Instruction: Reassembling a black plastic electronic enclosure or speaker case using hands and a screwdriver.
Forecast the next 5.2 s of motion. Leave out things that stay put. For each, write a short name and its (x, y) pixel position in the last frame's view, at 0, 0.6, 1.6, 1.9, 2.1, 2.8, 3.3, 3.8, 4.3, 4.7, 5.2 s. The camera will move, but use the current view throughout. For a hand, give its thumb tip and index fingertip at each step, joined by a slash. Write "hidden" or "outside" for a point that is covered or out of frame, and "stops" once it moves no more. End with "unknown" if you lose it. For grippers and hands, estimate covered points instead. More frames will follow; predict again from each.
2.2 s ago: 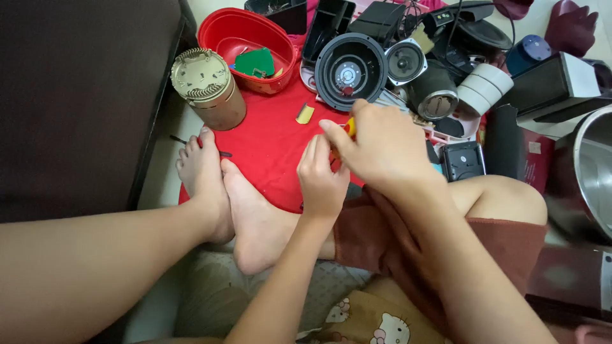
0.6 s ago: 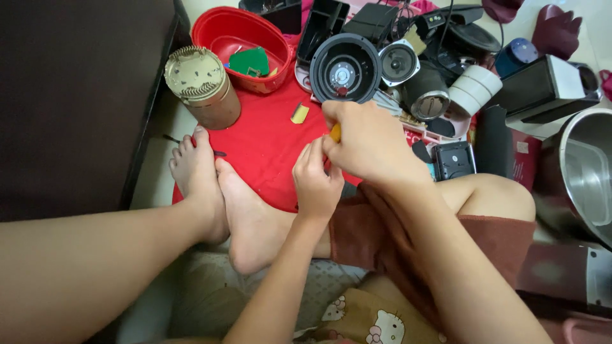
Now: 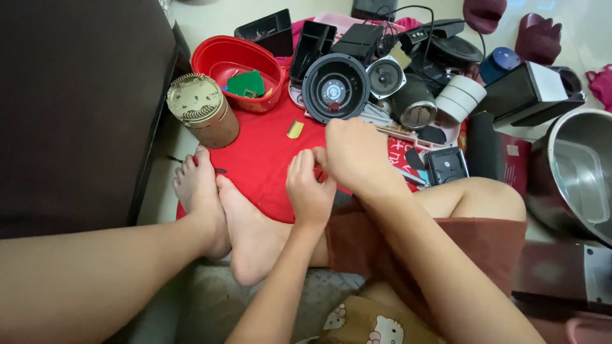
black plastic speaker case: (341, 198) (329, 185) (299, 157) (288, 172) (287, 181) (323, 184) (316, 191) (324, 197) (315, 171) (344, 157) (336, 149)
yellow-handled screwdriver: (330, 156) (347, 178) (372, 161) (396, 143) (392, 147) (356, 188) stops
left hand: (332, 164)/(322, 168) (336, 188)/(305, 170) (304, 148)/(279, 120) (291, 166)/(270, 142) (293, 175)/(272, 151) (345, 169)/(316, 158) (335, 184)/(332, 138) (338, 191)/(335, 142) (335, 138)/(327, 113) (354, 182)/(342, 156) (342, 166)/(333, 151)
right hand: (321, 154)/(340, 150) (348, 176)/(348, 163) (381, 163)/(391, 153) (416, 165)/(422, 149) (414, 168)/(419, 151) (303, 197)/(336, 144) (323, 193)/(348, 149) (335, 206)/(352, 151) (314, 226)/(325, 189) (333, 208)/(341, 179) (335, 200)/(339, 182)

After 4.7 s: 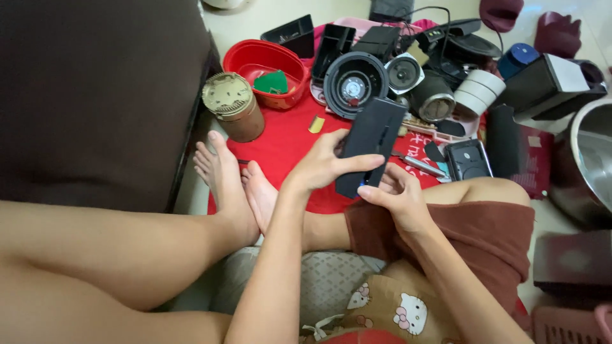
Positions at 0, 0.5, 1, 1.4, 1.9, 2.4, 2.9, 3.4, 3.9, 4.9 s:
black plastic speaker case: (369, 145) (362, 137) (382, 116) (379, 119) (381, 114) (378, 116) (363, 116) (365, 124) (342, 128) (415, 164)
left hand: (380, 166)/(367, 145) (369, 151)/(358, 141) (367, 121)/(365, 133) (363, 119)/(362, 136) (378, 126)/(363, 132) (384, 131)/(364, 133) (357, 115)/(366, 119) (343, 113)/(365, 123) (349, 143)/(351, 140) (412, 175)/(402, 146)
right hand: (359, 192)/(365, 168) (361, 184)/(364, 170) (402, 135)/(369, 158) (393, 134)/(362, 159) (376, 149)/(364, 160) (370, 147)/(375, 156) (349, 150)/(386, 118) (352, 151)/(385, 122) (363, 145)/(394, 119) (469, 136)/(451, 159)

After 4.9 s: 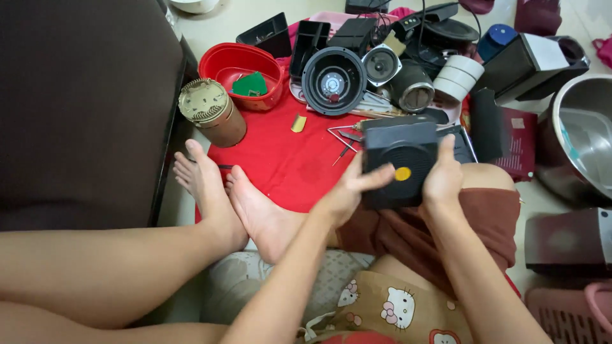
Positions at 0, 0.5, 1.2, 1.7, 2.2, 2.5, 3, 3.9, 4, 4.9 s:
black plastic speaker case: (400, 162) (394, 174) (397, 183) (354, 178) (294, 183) (305, 182) (344, 171) (384, 176) (380, 175) (371, 169)
left hand: (394, 175)/(385, 146) (290, 181)/(283, 168) (220, 153)/(216, 137) (286, 188)/(266, 136) (291, 215)/(274, 177) (296, 207)/(286, 169) (336, 192)/(318, 160) (406, 195)/(386, 149) (406, 200)/(387, 144) (385, 204)/(364, 119)
right hand: (451, 131)/(438, 155) (441, 147)/(419, 156) (421, 154)/(403, 163) (385, 153)/(374, 164) (321, 145)/(320, 175) (333, 149)/(329, 168) (371, 140)/(353, 155) (382, 171)/(398, 134) (379, 177)/(396, 130) (369, 193)/(386, 122)

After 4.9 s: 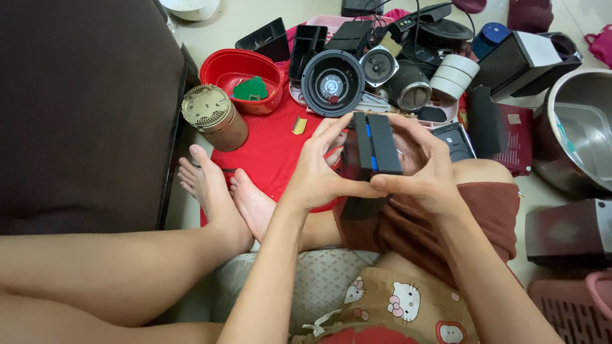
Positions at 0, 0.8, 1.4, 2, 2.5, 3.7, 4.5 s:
black plastic speaker case: (369, 162) (367, 145) (375, 143) (383, 138) (385, 169) (377, 170) (409, 165)
left hand: (384, 196)/(360, 114) (360, 175)/(367, 112) (357, 180)/(375, 118) (362, 171)/(378, 135) (407, 217)/(385, 139) (398, 200)/(376, 140) (413, 193)/(394, 153)
right hand: (368, 186)/(382, 115) (365, 192)/(386, 111) (376, 190)/(404, 124) (377, 184)/(416, 147) (387, 182)/(408, 137) (375, 175)/(402, 141) (429, 125)/(424, 133)

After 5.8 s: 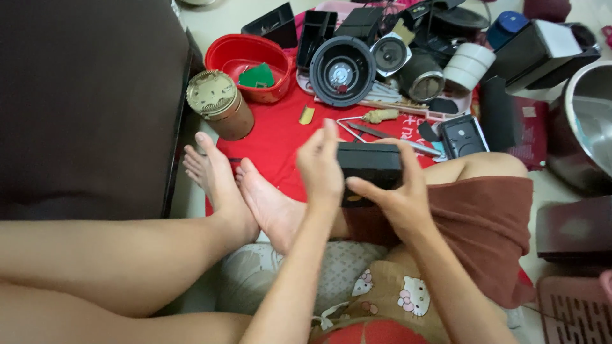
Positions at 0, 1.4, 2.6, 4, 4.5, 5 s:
black plastic speaker case: (368, 172) (367, 180) (344, 158) (350, 184) (366, 203) (363, 193)
yellow-handled screwdriver: (379, 145) (379, 145) hidden (368, 152) hidden hidden
left hand: (328, 122)/(342, 146) (385, 178)/(361, 159) (291, 125)/(315, 142) (327, 143)/(358, 172) (329, 143)/(356, 172) (322, 141)/(339, 162)
right hand: (343, 184)/(374, 139) (370, 197)/(388, 159) (326, 177)/(345, 131) (363, 147)/(378, 167) (358, 139)/(368, 166) (340, 128)/(358, 151)

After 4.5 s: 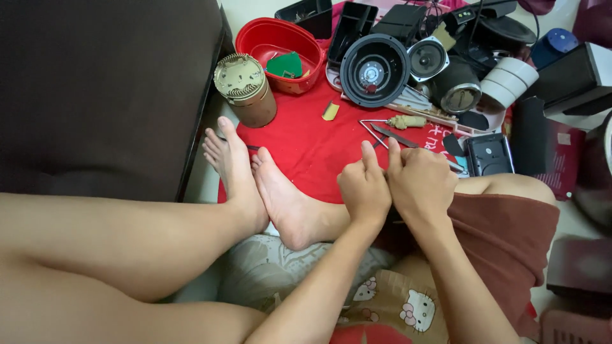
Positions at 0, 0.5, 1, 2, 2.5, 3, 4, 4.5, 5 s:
black plastic speaker case: (393, 210) (391, 199) (391, 198) (397, 188) (407, 193) (408, 159) (387, 167) (392, 174) (345, 181)
left hand: (364, 144)/(386, 177) (356, 141)/(369, 165) (352, 141)/(364, 160) (405, 168)/(399, 130) (420, 181)/(403, 131) (399, 132)/(387, 138) (408, 181)/(394, 132) (412, 191)/(397, 143) (371, 179)/(352, 139)
right hand: (392, 143)/(398, 172) (375, 130)/(390, 155) (375, 130)/(386, 152) (401, 185)/(415, 134) (410, 187)/(425, 138) (453, 116)/(428, 129) (401, 134)/(412, 116) (404, 145)/(419, 127) (339, 183)/(369, 150)

